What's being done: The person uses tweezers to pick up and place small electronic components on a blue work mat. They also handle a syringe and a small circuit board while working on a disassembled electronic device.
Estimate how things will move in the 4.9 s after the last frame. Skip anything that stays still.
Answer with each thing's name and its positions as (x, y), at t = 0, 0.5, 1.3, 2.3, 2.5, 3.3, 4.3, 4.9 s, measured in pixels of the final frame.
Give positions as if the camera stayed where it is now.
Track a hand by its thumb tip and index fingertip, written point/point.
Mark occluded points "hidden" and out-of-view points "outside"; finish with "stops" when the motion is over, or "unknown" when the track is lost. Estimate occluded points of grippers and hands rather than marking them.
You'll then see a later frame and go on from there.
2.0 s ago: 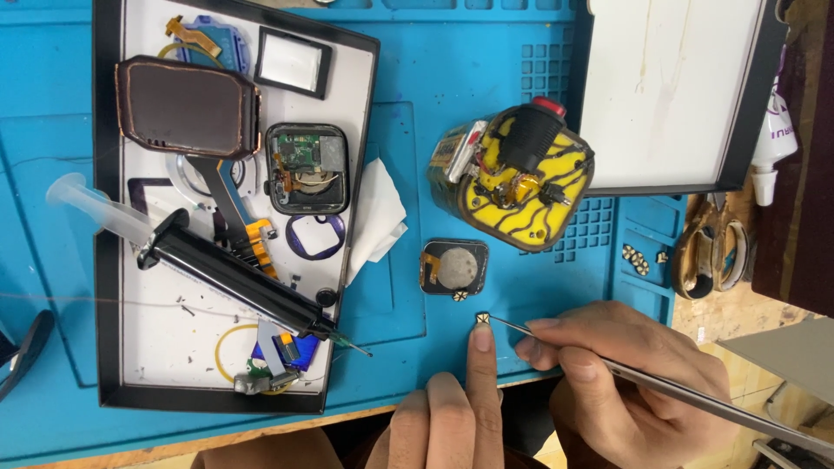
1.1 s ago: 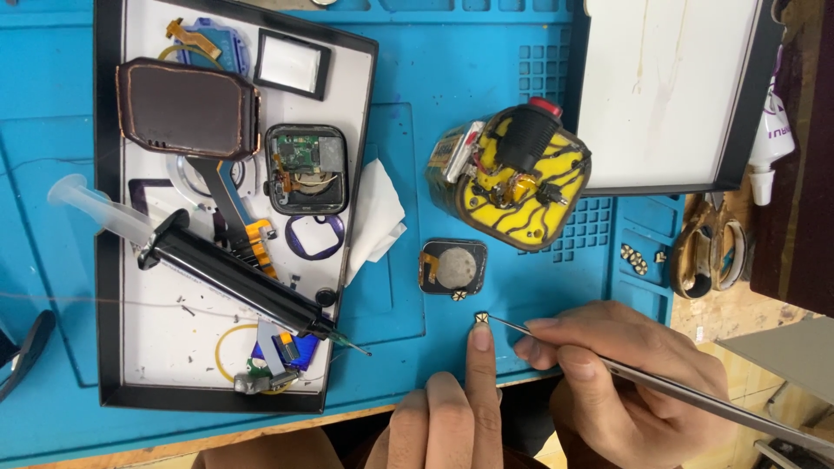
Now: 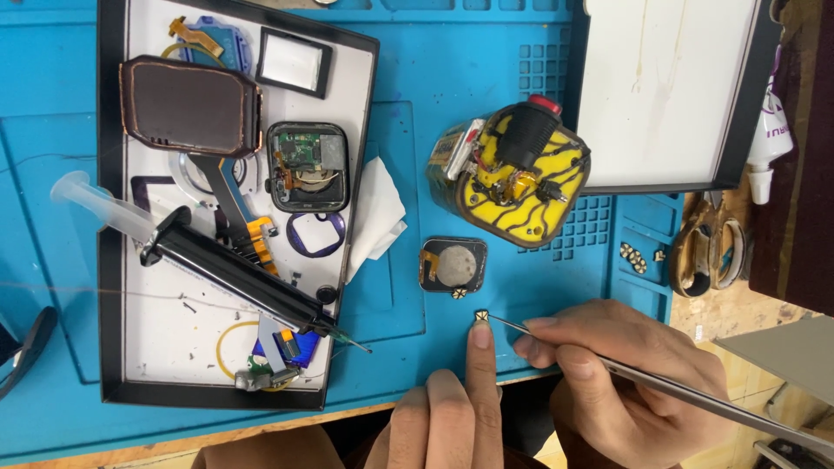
metal tweezers: (678, 392) (677, 392) (679, 396) (677, 392) (679, 395) (692, 392) (728, 396) (730, 397)
tiny black and gold circuit board: (481, 315) (480, 316) (481, 316) (480, 315) (481, 316) (486, 314) (505, 321) (506, 322)
left hand: (473, 359)/(481, 331) (474, 362)/(481, 331) (474, 361)/(482, 332) (472, 362)/(481, 330) (473, 360)/(483, 331) (486, 362)/(487, 330) (528, 382)/(512, 335) (524, 393)/(514, 344)
right hand: (560, 339)/(540, 318) (560, 338)/(540, 319) (558, 338)/(538, 317) (562, 338)/(540, 318) (558, 339)/(538, 318) (576, 337)/(553, 317) (599, 342)/(584, 325) (604, 350)/(586, 326)

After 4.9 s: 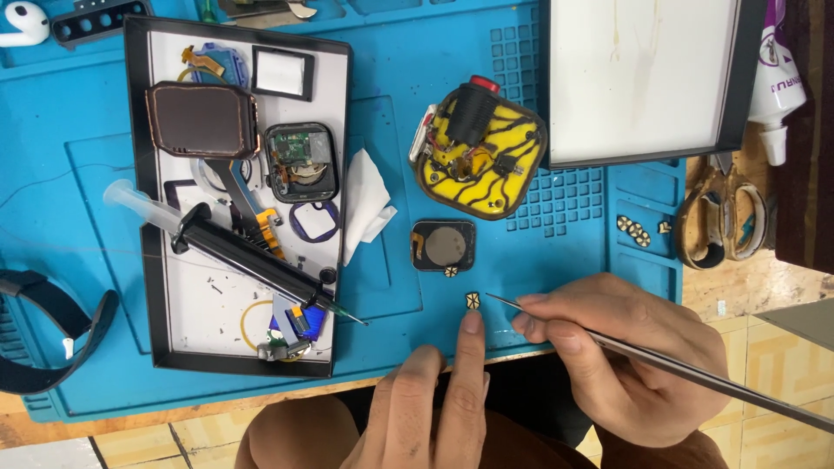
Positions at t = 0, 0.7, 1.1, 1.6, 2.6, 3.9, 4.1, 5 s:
left hand: (489, 367)/(477, 321) (491, 353)/(481, 312) stops
right hand: (549, 322)/(536, 300) (540, 324)/(526, 297) (536, 321)/(524, 298) stops

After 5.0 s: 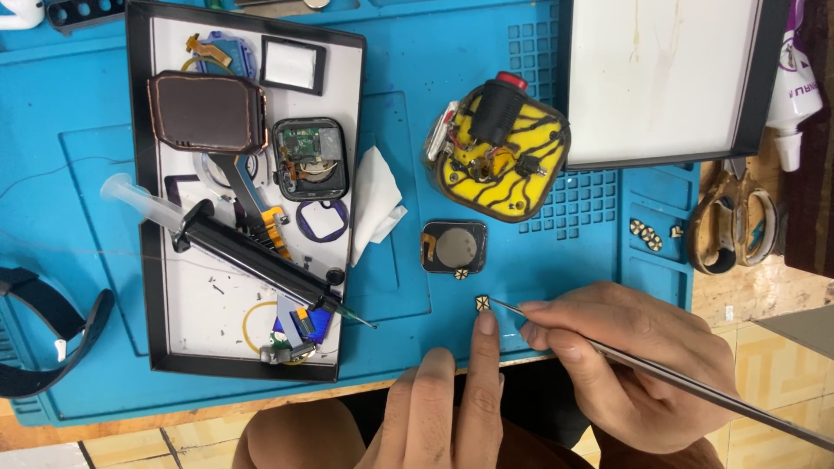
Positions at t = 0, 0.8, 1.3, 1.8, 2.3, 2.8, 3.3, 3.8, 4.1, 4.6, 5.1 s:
metal tweezers: (675, 379) (676, 377) (681, 378) (681, 379) (679, 376) outside outside outside outside stops
left hand: (497, 361)/(490, 321) (499, 361)/(490, 321) (505, 360)/(492, 321) (498, 361)/(492, 322) (499, 364)/(491, 322) outside/(511, 420) outside outside outside outside outside
right hand: (547, 330)/(538, 304) (550, 331)/(541, 305) (550, 334)/(541, 309) (549, 335)/(542, 307) (557, 336)/(544, 309) outside/(605, 433) outside (403, 425)/(401, 392) (379, 422)/(386, 379) (372, 428)/(380, 378) (375, 421)/(385, 374)

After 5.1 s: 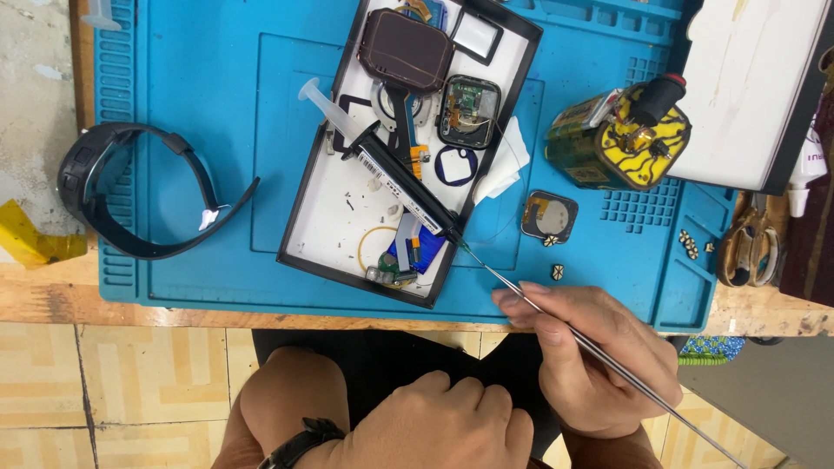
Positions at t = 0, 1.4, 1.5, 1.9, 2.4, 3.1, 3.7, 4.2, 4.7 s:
metal tweezers: (610, 362) outside outside (814, 318) (733, 298) (705, 297) stops
left hand: (510, 411)/(479, 443) (615, 283)/(592, 272) (615, 279)/(596, 272) (606, 280)/(596, 272) (567, 298)/(574, 270) (555, 291)/(561, 269) stops
right hand: (541, 314)/(538, 286) outside/(792, 293) outside/(788, 286) (785, 285)/(721, 275) (664, 261)/(631, 260) (631, 260)/(611, 260) stops

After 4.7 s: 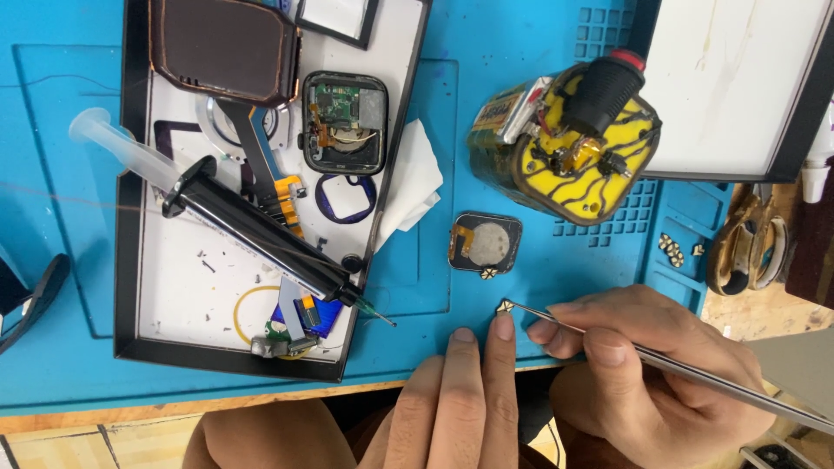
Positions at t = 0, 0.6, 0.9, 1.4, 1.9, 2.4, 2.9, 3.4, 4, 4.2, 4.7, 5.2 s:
metal tweezers: (691, 373) (691, 375) (691, 375) (695, 377) (698, 380) (821, 389) outside (799, 466) (606, 456) (602, 452) (603, 451) (607, 440)
tiny black and gold circuit board: (504, 306) (504, 306) (504, 306) (505, 306) (506, 308) (539, 331) (553, 334) (529, 356) hidden hidden hidden hidden
left hand: (496, 340)/(503, 318) (499, 343)/(504, 319) (497, 344)/(506, 319) (498, 346)/(506, 319) (498, 346)/(507, 321) (539, 365)/(520, 351) (552, 347)/(542, 355) (517, 457)/(515, 379) (474, 455)/(471, 377) (469, 458)/(469, 375) (471, 455)/(472, 375) (476, 449)/(473, 373)
right hand: (586, 321)/(566, 305) (589, 325)/(566, 306) (587, 319)/(568, 302) (591, 327)/(570, 304) (592, 327)/(570, 306) (754, 347)/(673, 317) (782, 343)/(688, 318) (690, 432)/(650, 350) (464, 394)/(453, 349) (463, 392)/(456, 346) (458, 392)/(451, 346) (464, 377)/(453, 339)

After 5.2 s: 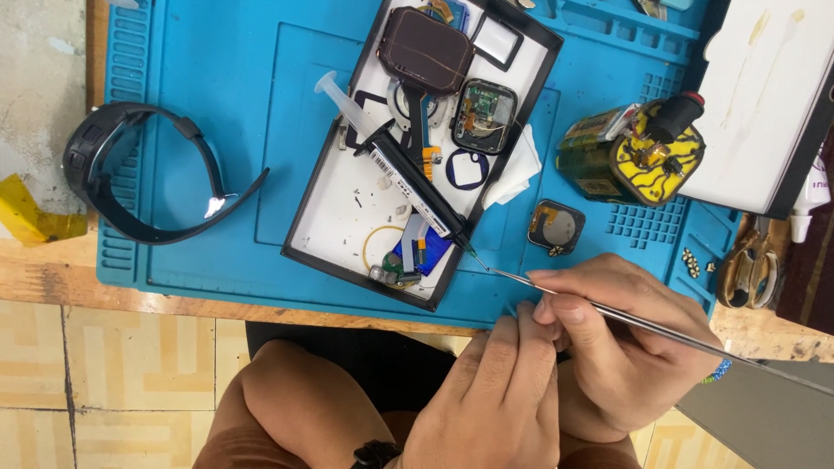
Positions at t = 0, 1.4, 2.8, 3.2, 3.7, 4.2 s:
metal tweezers: (659, 330) (722, 306) stops
left hand: (554, 355)/(547, 312) (572, 316)/(566, 288) (566, 301)/(569, 286) (567, 303)/(570, 285) stops
right hand: (562, 290)/(548, 273) (656, 293)/(622, 275) stops

